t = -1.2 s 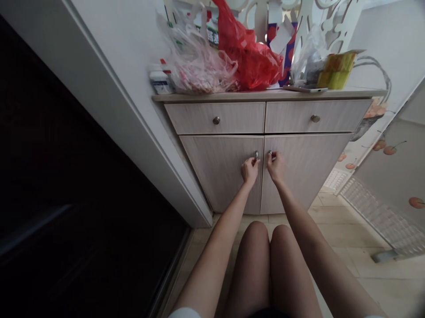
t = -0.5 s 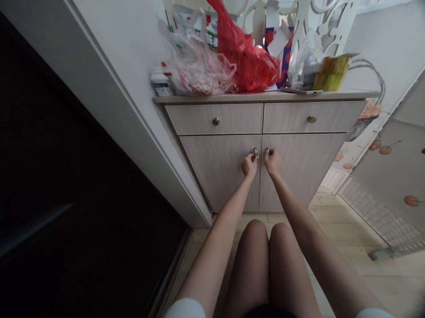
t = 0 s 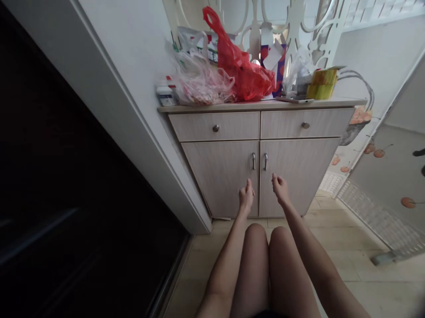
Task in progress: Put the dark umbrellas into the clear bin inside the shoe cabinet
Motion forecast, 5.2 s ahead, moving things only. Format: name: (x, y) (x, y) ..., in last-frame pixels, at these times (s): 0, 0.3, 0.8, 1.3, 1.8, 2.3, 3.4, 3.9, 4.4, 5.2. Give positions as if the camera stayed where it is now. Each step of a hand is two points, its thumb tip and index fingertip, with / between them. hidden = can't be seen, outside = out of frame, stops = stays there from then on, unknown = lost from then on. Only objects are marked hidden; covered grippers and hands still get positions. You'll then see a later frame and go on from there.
light wood cabinet door: (226, 180) (226, 180) (226, 180) (226, 180) (225, 180) (219, 189) (188, 209) (169, 212) (162, 213) (157, 208)
light wood cabinet door: (294, 178) (294, 178) (294, 178) (294, 178) (295, 178) (302, 185) (345, 208) (363, 208) (366, 207) (368, 202)
left hand: (248, 179)/(253, 194) (245, 169)/(249, 186) (245, 166)/(250, 182) unknown
right hand: (274, 173)/(274, 183) (282, 168)/(282, 183) (281, 164)/(279, 179) (275, 164)/(272, 175) (264, 160)/(263, 164) (286, 184)/(284, 188) (387, 224)/(388, 224) (415, 223)/(419, 230) (408, 220)/(409, 216) (286, 162)/(284, 162)

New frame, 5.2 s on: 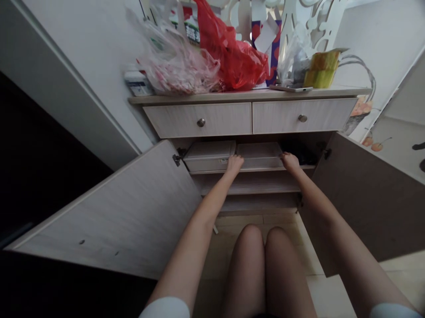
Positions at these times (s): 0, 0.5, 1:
clear plastic bin: (259, 156) (263, 166) (264, 217)
left hand: (239, 161)/(241, 163) (236, 175)/(239, 177) (229, 232)/(236, 231)
right hand: (282, 159)/(280, 159) (290, 171)/(288, 173) (297, 227)/(293, 228)

